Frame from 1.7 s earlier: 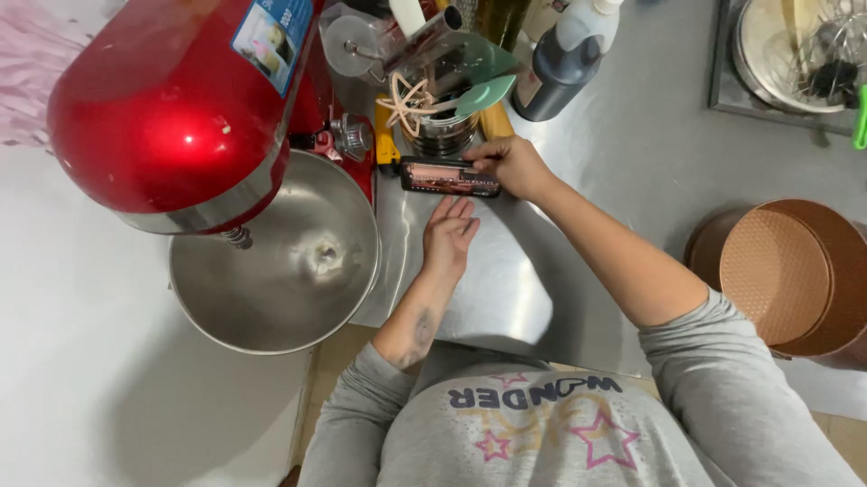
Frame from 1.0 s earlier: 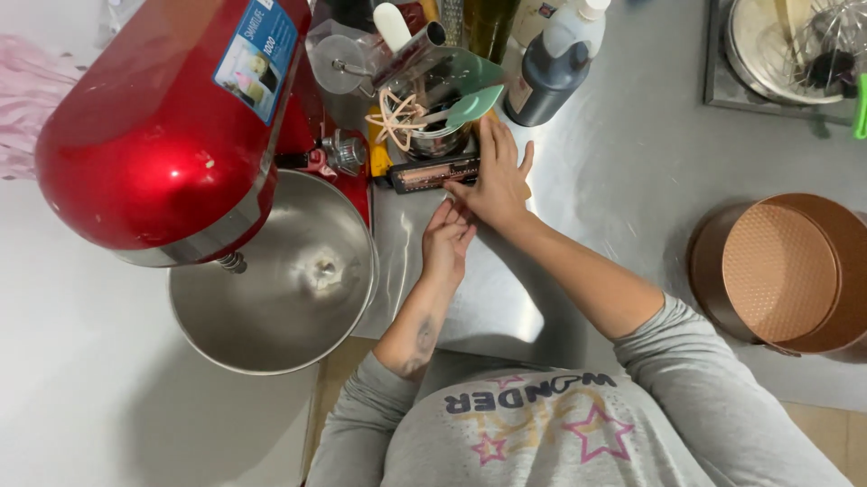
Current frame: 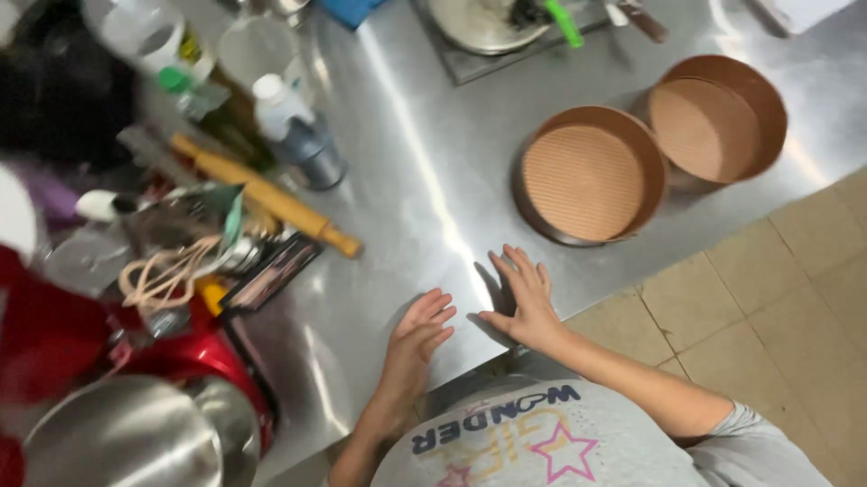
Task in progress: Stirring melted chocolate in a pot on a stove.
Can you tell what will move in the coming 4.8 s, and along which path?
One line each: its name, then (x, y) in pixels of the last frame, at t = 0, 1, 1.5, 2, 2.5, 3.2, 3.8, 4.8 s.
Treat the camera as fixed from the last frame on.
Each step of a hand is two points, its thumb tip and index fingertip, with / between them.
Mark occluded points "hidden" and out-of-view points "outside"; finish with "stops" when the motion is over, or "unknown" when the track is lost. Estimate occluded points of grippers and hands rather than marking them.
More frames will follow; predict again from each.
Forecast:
left hand: (440, 329)/(436, 291) outside outside outside outside outside outside outside
right hand: (477, 321)/(491, 254) outside outside outside outside outside outside outside

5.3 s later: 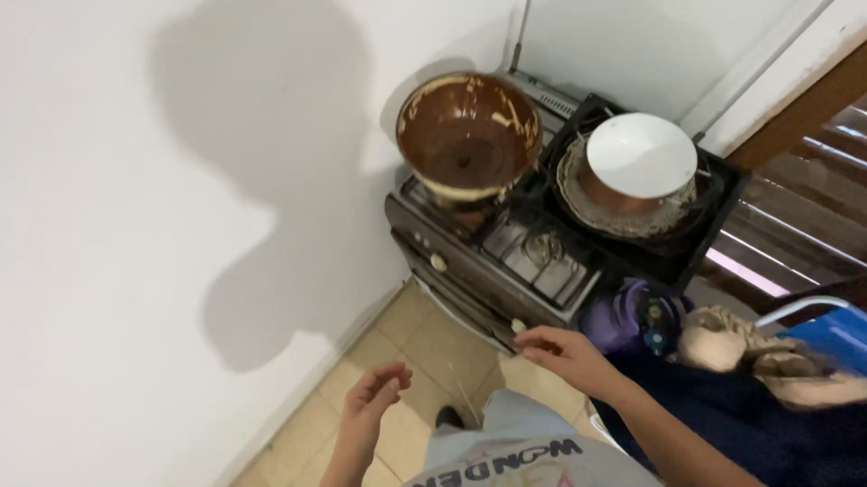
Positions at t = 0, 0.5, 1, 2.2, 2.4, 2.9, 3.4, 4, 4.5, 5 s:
left hand: (394, 386)/(402, 369) (388, 263)/(395, 255) (360, 212)/(371, 208) (351, 203)/(362, 199) (352, 203)/(363, 199) (350, 204)/(360, 201) (342, 153)/(349, 144) (349, 221)/(355, 210) (265, 376)/(259, 360) outside
right hand: (529, 353)/(518, 343) (528, 157)/(523, 147) (486, 147)/(476, 147) (487, 142)/(476, 143) (491, 130)/(480, 127) (477, 116)/(442, 104) (438, 108)/(427, 109) (470, 211)/(472, 208) unknown

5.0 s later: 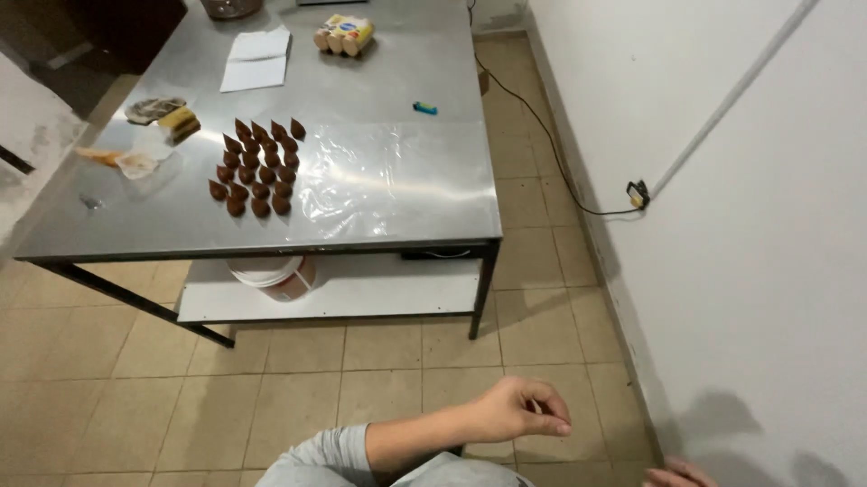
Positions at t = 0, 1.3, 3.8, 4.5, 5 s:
long metal spatula with wooden handle: hidden hidden outside outside (530, 68)
left hand: (562, 431)/(560, 428) (565, 112)/(563, 110) (446, 85)/(432, 80) (494, 44)/(484, 39) (599, 119)/(584, 119)
right hand: (658, 484)/(648, 472) (615, 84)/(612, 85) outside outside (516, 29)/(525, 37)

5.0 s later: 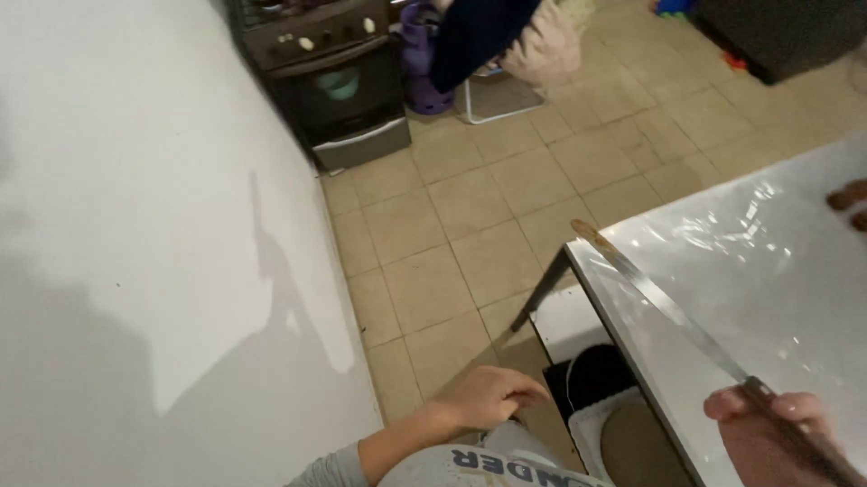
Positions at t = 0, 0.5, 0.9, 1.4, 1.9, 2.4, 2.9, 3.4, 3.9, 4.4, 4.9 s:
long metal spatula with wooden handle: (704, 344) (532, 73) outside outside outside outside outside outside outside stops
left hand: (519, 403)/(543, 398) (432, 196)/(437, 196) (343, 125)/(346, 127) (271, 17)/(272, 18) outside outside outside outside outside outside outside
right hand: (814, 434)/(776, 413) (556, 106)/(556, 81) outside outside outside outside outside outside outside outside outside

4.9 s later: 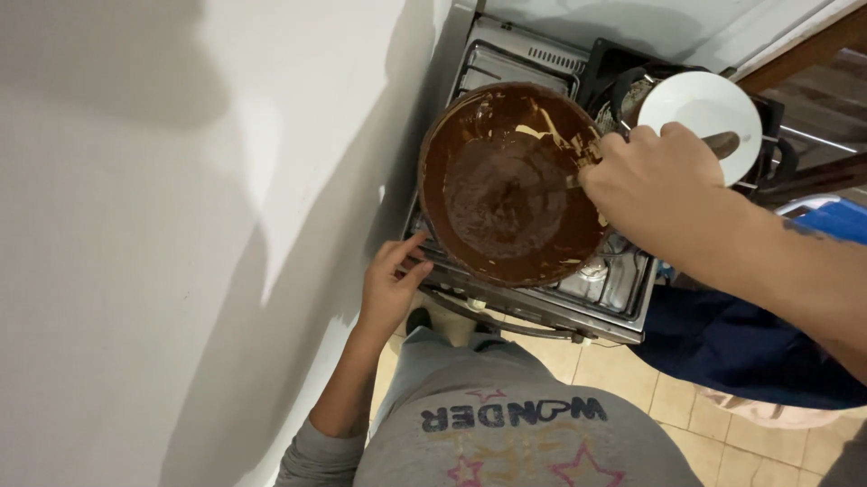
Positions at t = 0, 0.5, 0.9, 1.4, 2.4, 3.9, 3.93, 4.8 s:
long metal spatula with wooden handle: (580, 180) (569, 177) (569, 183) (576, 187) (574, 192) (732, 201) stops
left hand: (429, 267)/(424, 235) (432, 267)/(423, 236) (430, 268)/(421, 237) (429, 265)/(420, 235) (471, 322)/(469, 318) (430, 295)/(433, 286) stops
right hand: (619, 186)/(624, 182) (607, 189)/(608, 187) (600, 197)/(599, 188) (613, 204)/(620, 197) (615, 200)/(615, 193) (810, 211)/(786, 203) (817, 211)/(792, 203) (814, 205)/(782, 189)

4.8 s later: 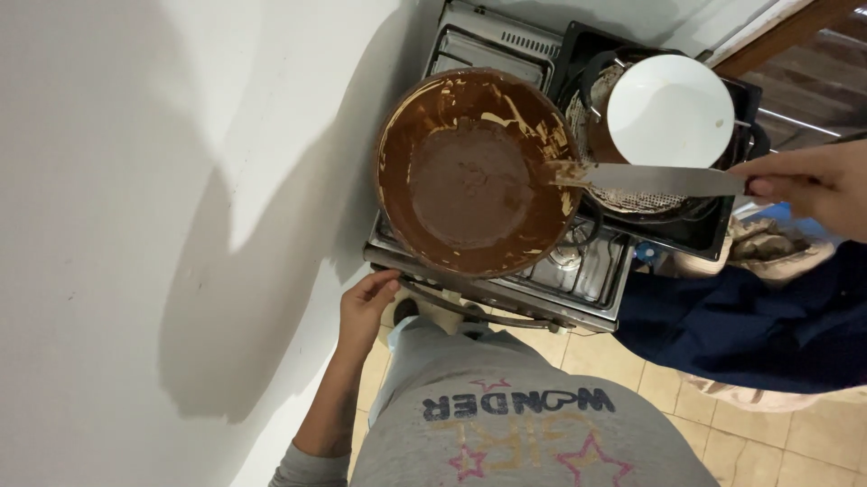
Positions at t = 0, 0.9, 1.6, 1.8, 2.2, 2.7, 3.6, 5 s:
long metal spatula with wooden handle: (691, 181) (700, 145) (635, 169) (625, 164) (587, 129) (570, 111) (555, 42) (547, 9)
left hand: (396, 285)/(398, 275) (396, 287)/(398, 275) (395, 288)/(398, 276) (395, 288)/(397, 276) (393, 287)/(396, 276) (391, 285)/(394, 274) (388, 285)/(391, 275) (402, 250)/(394, 221)
right hand: (764, 189)/(735, 172) (773, 130)/(745, 133) (724, 208)/(695, 170) (707, 191)/(671, 153) (642, 155)/(617, 118) (598, 130)/(584, 103) (637, 33)/(590, 17) (595, 1)/outside

